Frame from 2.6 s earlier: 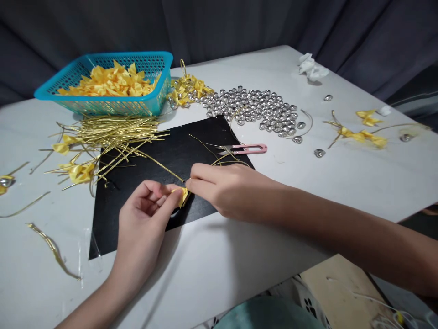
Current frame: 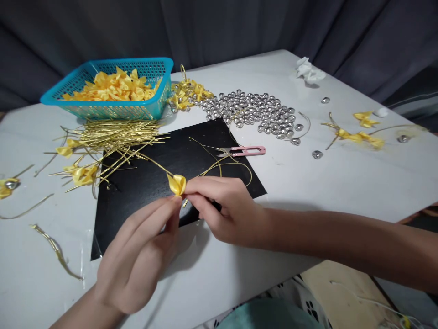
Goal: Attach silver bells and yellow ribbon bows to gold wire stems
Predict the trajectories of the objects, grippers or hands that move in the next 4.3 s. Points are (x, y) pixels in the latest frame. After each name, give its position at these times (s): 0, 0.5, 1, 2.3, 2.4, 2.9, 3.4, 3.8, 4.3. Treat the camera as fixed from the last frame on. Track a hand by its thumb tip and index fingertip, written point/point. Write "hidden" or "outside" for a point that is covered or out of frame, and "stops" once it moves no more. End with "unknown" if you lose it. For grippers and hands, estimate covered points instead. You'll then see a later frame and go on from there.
yellow ribbon bow: (177, 186) (180, 183) (183, 189) (182, 196) (178, 189) (180, 200) (199, 196) (185, 190) (188, 192)
gold wire stem: (208, 169) (208, 170) (209, 169) (207, 170) (197, 182) (206, 180) hidden hidden hidden
needle with gold thread: hidden hidden hidden hidden (182, 203) hidden hidden hidden (186, 178)
right hand: (190, 195)/(176, 204) (186, 198)/(191, 211) (188, 199)/(194, 218) (186, 204)/(184, 213) (188, 196)/(183, 185) (182, 193)/(183, 195) (185, 174)/(188, 183) (180, 182)/(187, 188) (181, 184)/(183, 191)

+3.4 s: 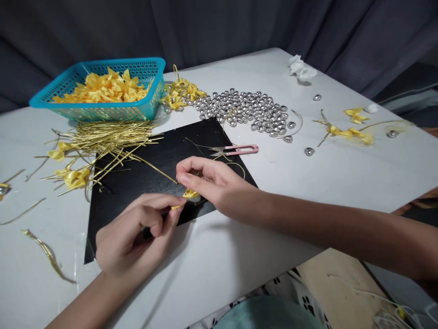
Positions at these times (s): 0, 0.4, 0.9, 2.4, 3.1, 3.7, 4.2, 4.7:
yellow ribbon bow: (188, 196) (173, 191) (177, 193) (189, 192) (185, 227) stops
needle with gold thread: hidden hidden (178, 178) hidden hidden (184, 165) (175, 170) (182, 175)
left hand: (175, 211)/(159, 245) (166, 193)/(144, 208) (172, 196)/(171, 194) (175, 204)/(183, 202) (172, 206)/(171, 189) (198, 172)/(191, 175) (181, 180)/(187, 187) (185, 180)/(191, 193)
right hand: (176, 175)/(179, 183) (172, 183)/(178, 189) (173, 185)/(175, 192) unknown

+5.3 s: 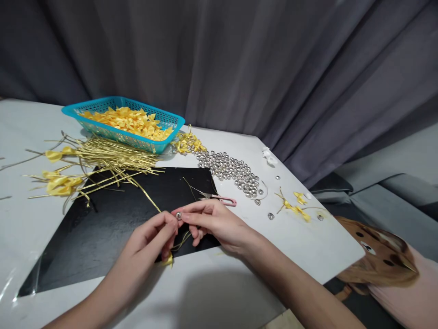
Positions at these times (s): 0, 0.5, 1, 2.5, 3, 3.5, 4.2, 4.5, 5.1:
yellow ribbon bow: (168, 260) (168, 260) (168, 260) (181, 231) (180, 227) (181, 230) (181, 224) (181, 232) (184, 220)
silver bell: (179, 216) (180, 213) (178, 215) (187, 232) (186, 232) (187, 235) stops
gold wire stem: hidden hidden hidden (193, 213) (192, 212) (192, 212) (191, 212) (183, 223) (166, 247)
needle with gold thread: (174, 219) (176, 220) hidden hidden hidden (290, 181) (229, 181) (212, 189) (189, 201)
left hand: (184, 218)/(174, 242) (184, 220)/(172, 240) (185, 219)/(180, 235) (186, 239)/(177, 224) (181, 228)/(182, 225) (187, 241)/(185, 229) (183, 222)/(182, 227) (189, 233)/(181, 226) (187, 225)/(185, 219)

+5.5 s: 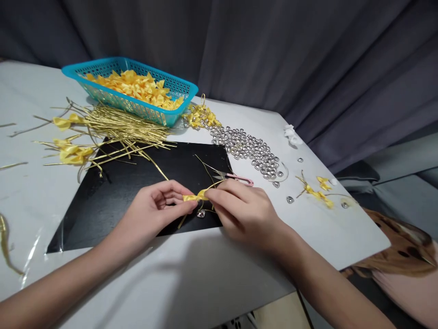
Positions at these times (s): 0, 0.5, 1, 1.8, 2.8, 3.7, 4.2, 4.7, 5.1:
yellow ribbon bow: (196, 196) (197, 195) (196, 196) (196, 197) (195, 193) (197, 205) (193, 202) (196, 205) (193, 201)
gold wire stem: (183, 221) (183, 222) (183, 222) (183, 222) (211, 187) stops
left hand: (202, 205)/(194, 201) (202, 201)/(193, 202) (202, 199)/(193, 204) (202, 199)/(192, 204) (185, 208)/(190, 211) unknown
right hand: (216, 196)/(204, 197) (217, 198)/(205, 201) (215, 198)/(204, 202) (217, 199)/(204, 203) (201, 210)/(193, 200) (194, 217)/(191, 208) (192, 215)/(184, 212) (195, 218)/(190, 231) (194, 212)/(185, 219)

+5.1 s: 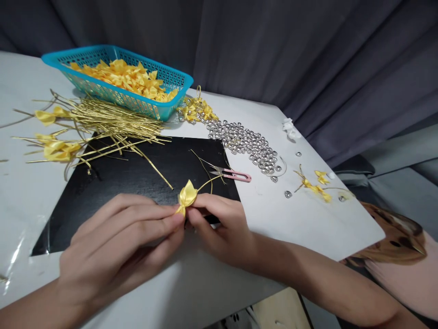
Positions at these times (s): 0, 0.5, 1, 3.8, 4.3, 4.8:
yellow ribbon bow: (186, 198) (190, 191) (188, 207) (194, 206) (187, 187) (193, 200)
silver bell: hidden (192, 209) hidden hidden (190, 191) (193, 206)
gold wire stem: (206, 184) hidden hidden (200, 188) (184, 206) (197, 190)
needle with gold thread: hidden hidden hidden hidden (345, 176) (302, 195)
left hand: (179, 216)/(185, 223) (181, 202)/(191, 214) (190, 208)/(200, 221) (185, 209)/(181, 226) (187, 189)/(188, 190) (188, 199)/(188, 206)
right hand: (188, 209)/(179, 217) (196, 195)/(194, 188) (193, 200)/(192, 210) unknown

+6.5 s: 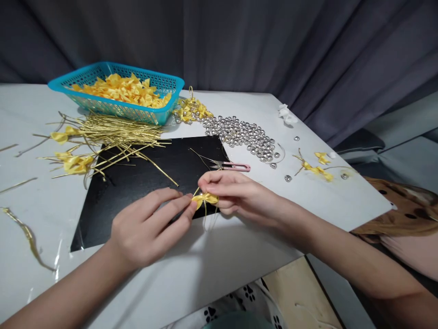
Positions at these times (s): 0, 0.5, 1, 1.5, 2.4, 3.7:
yellow ribbon bow: (204, 199) (192, 187) (190, 187) (190, 191) (199, 203) (205, 200)
gold wire stem: (205, 210) (205, 179) (202, 195) (197, 208) (197, 212) (197, 195)
needle with gold thread: (196, 190) (218, 175) (235, 163) hidden hidden hidden
left hand: (187, 206)/(191, 209) (184, 195)/(182, 201) (189, 188)/(179, 195) (190, 193)/(187, 191) (193, 209)/(192, 218) (198, 196)/(197, 200)
right hand: (204, 183)/(207, 188) (237, 206)/(241, 203) (232, 162)/(239, 173) (195, 189)/(194, 195) (208, 198)/(212, 208) (210, 177)/(210, 190)

